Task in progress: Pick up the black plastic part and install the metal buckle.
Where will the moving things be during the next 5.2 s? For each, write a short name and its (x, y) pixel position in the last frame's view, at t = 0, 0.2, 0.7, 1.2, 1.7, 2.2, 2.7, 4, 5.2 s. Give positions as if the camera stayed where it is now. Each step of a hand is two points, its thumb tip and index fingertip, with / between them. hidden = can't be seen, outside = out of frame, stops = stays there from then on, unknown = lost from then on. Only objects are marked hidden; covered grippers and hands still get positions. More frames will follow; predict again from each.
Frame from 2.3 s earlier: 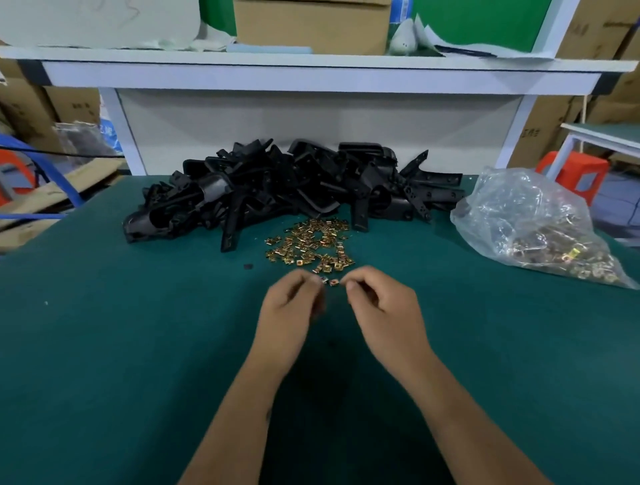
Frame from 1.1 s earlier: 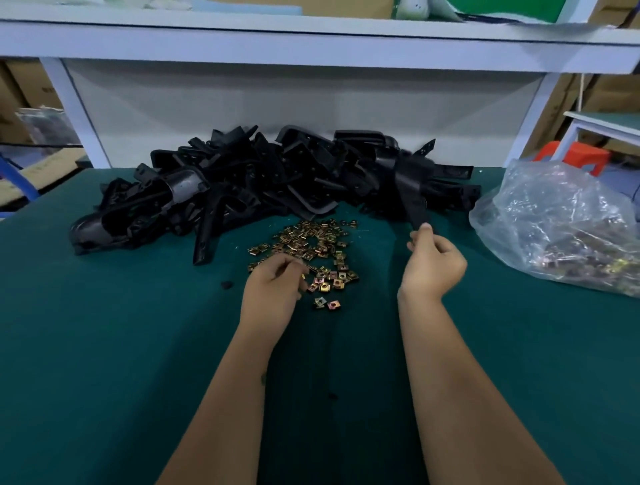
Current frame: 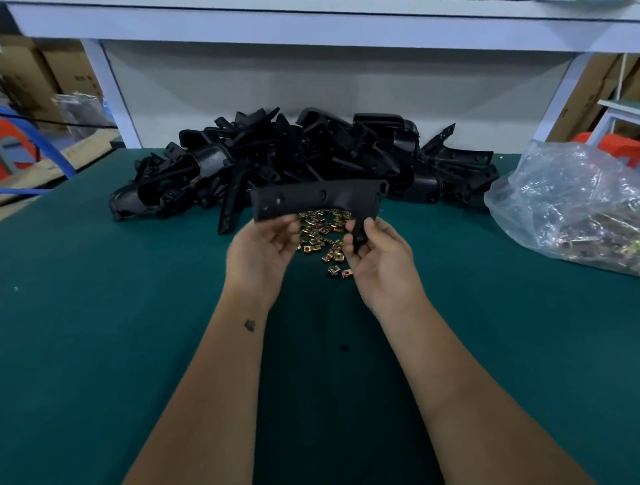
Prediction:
black angled plastic part: (325, 196) (290, 208) (263, 229) (282, 233) (281, 232) (284, 231) (287, 232) (286, 230) (266, 233)
copper-tinted metal buckle: (347, 273) (346, 272) (345, 271) (345, 225) (337, 224) (337, 226) (338, 224) hidden (307, 212)
left hand: (279, 221)/(291, 205) (305, 209)/(317, 203) (288, 224)/(291, 217) (314, 235)/(321, 229) (312, 225)/(322, 228) (317, 225)/(326, 227) (319, 226)/(328, 227) (322, 227)/(322, 225) (300, 240)/(303, 227)
right hand: (360, 223)/(362, 222) (332, 226)/(327, 223) (343, 270)/(342, 269) (341, 230)/(344, 217) (335, 229)/(334, 220) (334, 229)/(334, 220) (331, 230)/(333, 221) (328, 227)/(326, 229) (363, 251)/(358, 246)

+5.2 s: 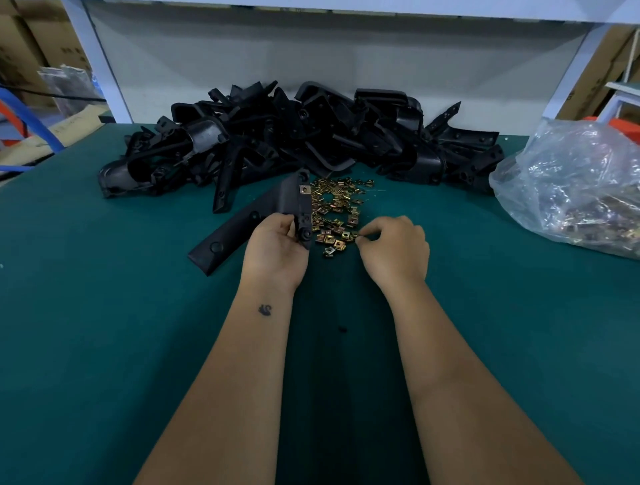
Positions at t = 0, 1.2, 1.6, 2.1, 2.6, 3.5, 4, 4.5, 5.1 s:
black angled plastic part: (262, 211) (273, 206) (276, 204) (283, 201) (286, 199) (293, 192) stops
copper-tinted metal buckle: (305, 189) (320, 190) (319, 182) (330, 182) (332, 179) (343, 175) (332, 169) (339, 176) (333, 168)
brass metal buckle: (355, 237) (338, 206) (333, 211) (334, 210) (335, 210) (334, 205) stops
left hand: (298, 218)/(301, 205) (311, 214)/(318, 205) (315, 212)/(316, 206) (318, 209)/(323, 202) (324, 207)/(328, 197) (333, 209)/(334, 199) (323, 199)/(333, 196) (325, 204)/(331, 200) (308, 191)/(336, 197)
right hand: (363, 231)/(358, 226) (340, 209)/(338, 199) (333, 217)/(332, 207) (331, 217)/(332, 205) (333, 214)/(334, 195) (332, 208)/(339, 197) (337, 205)/(342, 190) (345, 205)/(342, 194) (314, 211)/(318, 190)

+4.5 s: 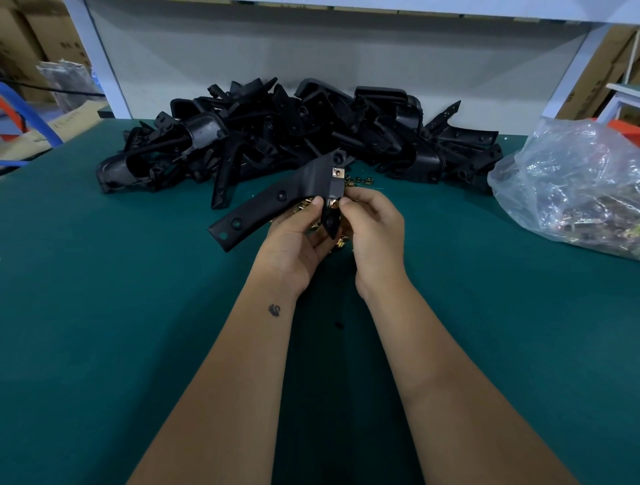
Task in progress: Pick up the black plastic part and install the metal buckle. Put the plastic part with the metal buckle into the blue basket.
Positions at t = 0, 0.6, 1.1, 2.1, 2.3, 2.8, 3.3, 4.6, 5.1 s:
black angled plastic part: (288, 191) (288, 190) (374, 185) outside outside hidden hidden hidden hidden
copper-tinted metal buckle: (338, 173) (332, 164) (435, 177) outside hidden hidden hidden hidden hidden
brass metal buckle: (333, 202) (333, 199) (423, 209) hidden hidden hidden hidden hidden hidden
left hand: (323, 201)/(330, 197) (307, 187)/(334, 193) (326, 196)/(330, 192) outside outside outside (330, 249)/(355, 252) (254, 180)/(236, 156) (305, 170)/(299, 145)
right hand: (343, 202)/(341, 191) (312, 207)/(316, 186) (406, 207)/(403, 234) outside outside outside (360, 229)/(355, 240) (401, 137)/(410, 137) (448, 128)/(449, 141)

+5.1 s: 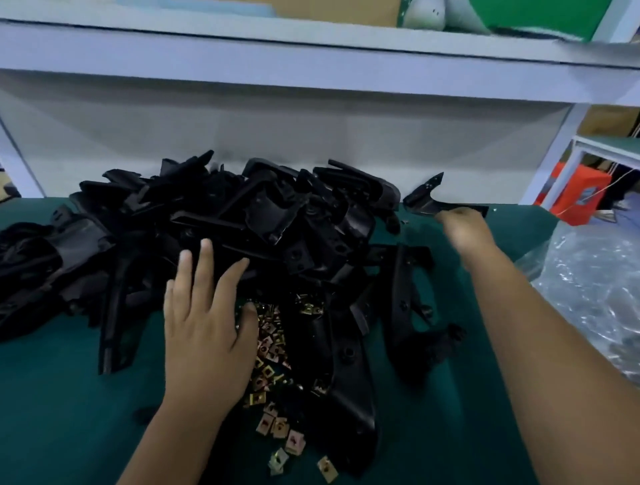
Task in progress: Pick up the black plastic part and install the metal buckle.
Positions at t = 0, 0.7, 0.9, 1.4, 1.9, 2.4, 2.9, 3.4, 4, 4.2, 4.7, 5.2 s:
black V-shaped plastic part: (340, 375) (340, 375) (340, 375) (340, 375) (339, 373) (229, 378) (188, 332) (105, 380) (170, 371) (184, 369) (158, 375) (181, 369)
silvery-green metal buckle: (278, 461) (278, 461) (278, 461) (278, 461) (278, 461) (278, 461) (278, 461) (278, 461) (278, 461) (278, 461) (278, 460) (276, 412)
pinkish metal buckle: hidden hidden hidden hidden hidden hidden hidden hidden (291, 427) (289, 407) hidden hidden
black pointed plastic bracket: (432, 203) (404, 197) hidden hidden hidden hidden hidden hidden hidden hidden hidden hidden
heap of black plastic parts: (235, 240) (229, 235) (217, 235) (200, 259) stops
left hand: (249, 304)/(242, 263) (245, 305)/(237, 260) (246, 303)/(233, 261) (201, 346)/(231, 345) (217, 434)/(240, 443) (137, 402)/(236, 380) (173, 401)/(180, 353) (94, 403)/(120, 393) (198, 425)/(167, 380) (195, 429)/(72, 383) (226, 429)/(73, 372) (221, 426)/(163, 361)
right hand: (436, 216)/(438, 229) (382, 191)/(404, 209) (327, 211)/(332, 227) (393, 276)/(391, 292) (364, 380)/(380, 347) (282, 454)/(247, 448) (191, 482)/(186, 409) (283, 449)/(284, 406) (297, 420)/(288, 420) (302, 398)/(288, 404) outside/(269, 471) (275, 432)/(267, 426)

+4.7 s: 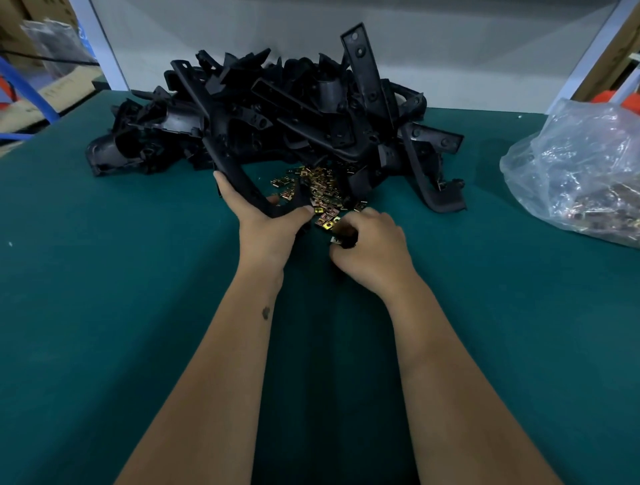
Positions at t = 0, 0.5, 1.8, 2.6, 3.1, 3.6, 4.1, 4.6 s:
black V-shaped plastic part: (255, 195) (268, 194) (280, 196) (281, 193) (283, 194) (289, 193) (245, 193) (245, 194)
silvery-green metal buckle: (335, 240) (339, 200) (340, 196) (340, 197) (342, 194) (337, 199) (287, 176) (286, 175)
left hand: (310, 206)/(221, 167) (309, 199)/(268, 171) (318, 197)/(300, 182) (319, 200)/(304, 180) (322, 200)/(306, 178) (333, 207)/(310, 183) (279, 200)/(273, 195) (276, 213)/(262, 201)
right hand: (332, 244)/(331, 240) (340, 207)/(338, 194) (337, 203)/(337, 194) (340, 201)/(339, 190) (346, 195)/(337, 188) (337, 204)/(336, 202) (364, 210)/(349, 202) (339, 227)/(329, 222)

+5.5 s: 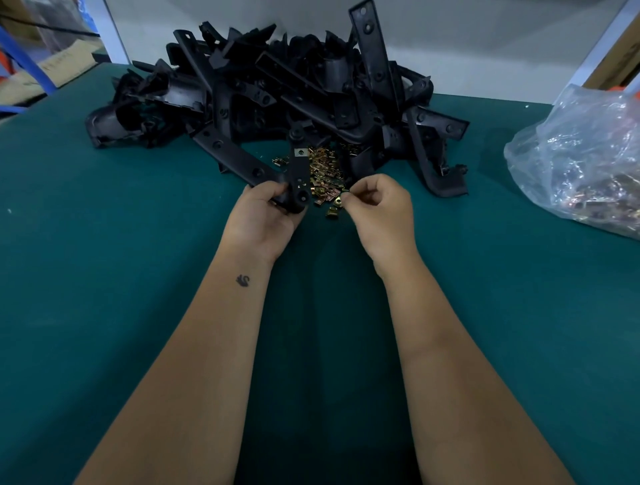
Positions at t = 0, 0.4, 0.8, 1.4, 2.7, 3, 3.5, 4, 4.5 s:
black V-shaped plastic part: (258, 172) (272, 170) (275, 168) (282, 165) (261, 158) (260, 166) (277, 164) (280, 163) (302, 163)
silvery-green metal buckle: (301, 153) (318, 155) (320, 153) (328, 150) (312, 141) (306, 137) (325, 143) (332, 146) (358, 168)
brass metal buckle: (342, 196) (338, 177) (334, 187) (338, 187) (317, 174) (318, 170) (333, 179) (336, 182) hidden
left hand: (288, 189)/(279, 172) (310, 187)/(303, 171) (312, 185)/(304, 166) (321, 183)/(310, 161) (305, 172)/(294, 166) (305, 180)/(305, 170) (318, 185)/(319, 164) (321, 184)/(321, 165) (331, 197)/(332, 165)
right hand: (343, 195)/(347, 192) (344, 182)/(343, 176) (336, 186)/(337, 182) (338, 185)/(341, 180) (334, 177)/(318, 170) (306, 180)/(319, 175) (320, 177)/(341, 201) (321, 178)/(339, 200) (342, 167)/(347, 192)

